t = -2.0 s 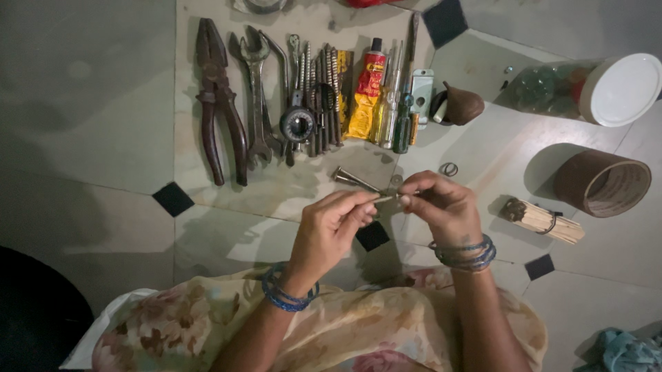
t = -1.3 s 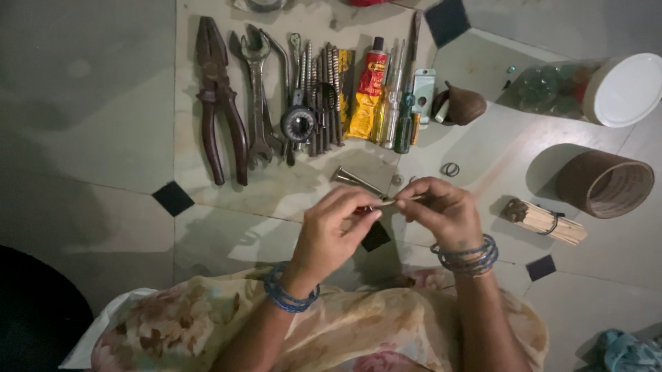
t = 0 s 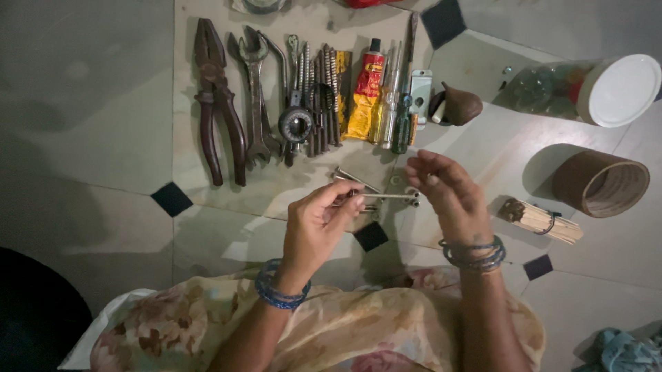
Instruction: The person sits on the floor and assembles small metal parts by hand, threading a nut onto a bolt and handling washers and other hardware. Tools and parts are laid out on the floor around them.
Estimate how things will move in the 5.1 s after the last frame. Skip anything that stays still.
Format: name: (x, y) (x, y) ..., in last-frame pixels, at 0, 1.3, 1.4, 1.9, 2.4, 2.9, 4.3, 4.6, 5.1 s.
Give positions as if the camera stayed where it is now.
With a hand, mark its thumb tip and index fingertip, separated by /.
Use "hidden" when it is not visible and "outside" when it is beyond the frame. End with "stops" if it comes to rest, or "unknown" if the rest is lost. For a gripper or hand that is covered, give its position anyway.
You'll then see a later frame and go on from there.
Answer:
small silver nut: (415, 195) (412, 185) (410, 185) (407, 195) (407, 191) (404, 190) hidden (402, 192) (401, 194)
left hand: (358, 201)/(359, 186) (363, 205)/(367, 191) (361, 204)/(365, 184) (358, 206)/(366, 192) (356, 202)/(360, 189) (352, 199)/(357, 189) (364, 209)/(371, 197) (356, 201)/(360, 191) (356, 200)/(360, 191)
right hand: (432, 181)/(423, 157) (415, 191)/(414, 176) (414, 191)/(413, 176) (415, 191)/(411, 200) (413, 199)/(411, 186) (412, 201)/(414, 194) (410, 185)/(413, 212) (410, 202)/(409, 191) (410, 205)/(410, 193)

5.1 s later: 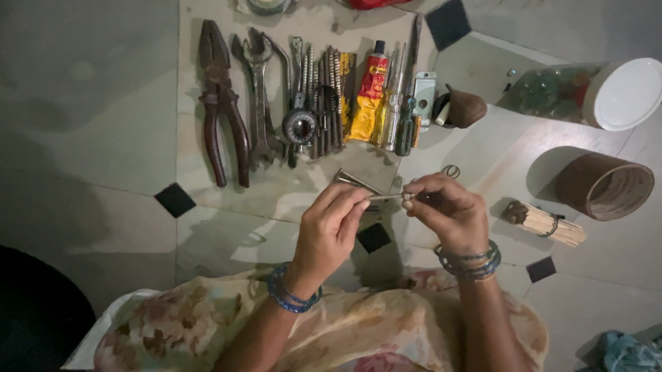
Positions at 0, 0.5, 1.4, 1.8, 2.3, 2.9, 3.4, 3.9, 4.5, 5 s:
long silver bolt: (387, 196) (386, 196) (386, 196) (391, 204) (389, 199) (392, 206) (393, 207) (396, 209) stops
small silver nut: (407, 196) (405, 195) (404, 193) (407, 203) (402, 194) (391, 201) (381, 206) (384, 206) (387, 208) (384, 212)
left hand: (361, 202)/(366, 192) (362, 202)/(365, 192) (362, 204)/(366, 195) (369, 206)/(373, 196) (369, 207)/(369, 198) (376, 217)/(375, 203) (373, 213)/(376, 201) (374, 209)/(375, 199) (374, 210)/(375, 200) (370, 208)/(366, 205)
right hand: (415, 207)/(416, 195) (414, 208)/(414, 197) (411, 203)/(416, 188) (427, 182)/(416, 204) (430, 190)/(410, 191) (383, 209)/(373, 194) (399, 207)/(390, 199) (385, 215)/(386, 204) stops

